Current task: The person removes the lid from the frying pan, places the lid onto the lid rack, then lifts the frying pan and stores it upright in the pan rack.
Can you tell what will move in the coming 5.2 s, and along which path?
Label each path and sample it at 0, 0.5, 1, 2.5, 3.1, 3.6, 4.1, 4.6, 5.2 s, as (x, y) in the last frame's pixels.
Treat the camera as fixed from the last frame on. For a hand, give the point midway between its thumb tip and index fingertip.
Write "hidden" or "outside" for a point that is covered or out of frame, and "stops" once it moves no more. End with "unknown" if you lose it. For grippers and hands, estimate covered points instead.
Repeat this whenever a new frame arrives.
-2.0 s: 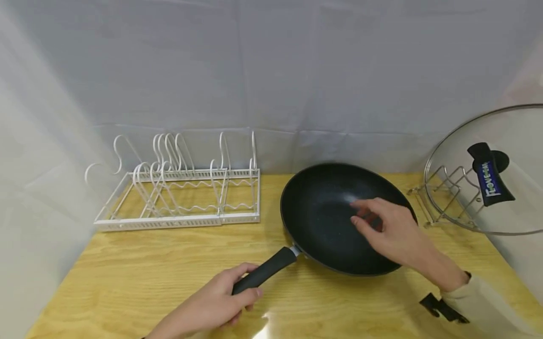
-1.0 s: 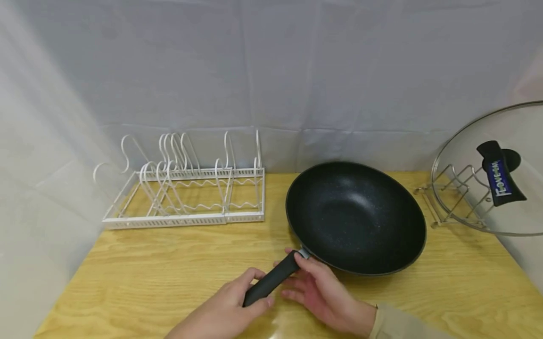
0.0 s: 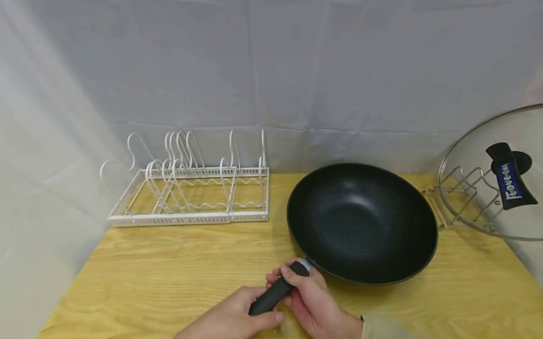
black frying pan: (362, 224) (372, 203) (376, 189) (372, 177) (371, 157) (350, 156) (358, 156) (347, 153) (348, 141)
left hand: (276, 305) (286, 296) (303, 297) (288, 309) (306, 310) (306, 308) (297, 301) (301, 299) (299, 287)
right hand: (277, 258) (287, 247) (300, 238) (297, 234) (300, 239) (291, 232) (294, 229) (295, 227) (293, 220)

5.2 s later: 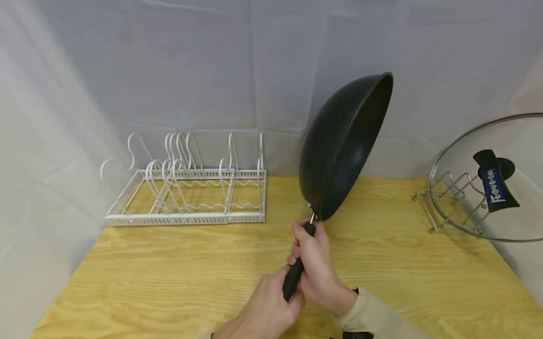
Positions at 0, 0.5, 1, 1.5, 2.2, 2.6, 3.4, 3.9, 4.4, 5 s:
black frying pan: (343, 145) (341, 125) (327, 108) (301, 94) (264, 85) (241, 87) (224, 99) (223, 104) (219, 100) (231, 113)
left hand: (294, 285) (297, 271) (294, 269) (282, 266) (248, 258) (235, 263) (228, 269) (228, 271) (239, 270) (251, 276)
right hand: (289, 220) (289, 207) (280, 204) (263, 203) (226, 191) (210, 196) (200, 205) (200, 210) (205, 209) (219, 213)

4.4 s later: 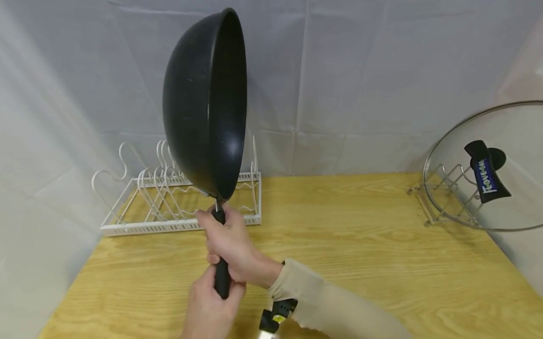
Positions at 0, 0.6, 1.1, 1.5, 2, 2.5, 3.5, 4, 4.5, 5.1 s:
black frying pan: (206, 105) (219, 117) (227, 125) (231, 132) (234, 142) (236, 149) (241, 155) stops
left hand: (234, 274) (247, 279) (258, 283) (262, 284) (262, 287) (263, 288) (265, 284) stops
right hand: (197, 214) (211, 218) (220, 221) (224, 224) (226, 228) (226, 230) (230, 232) (230, 231) (233, 230) (236, 231)

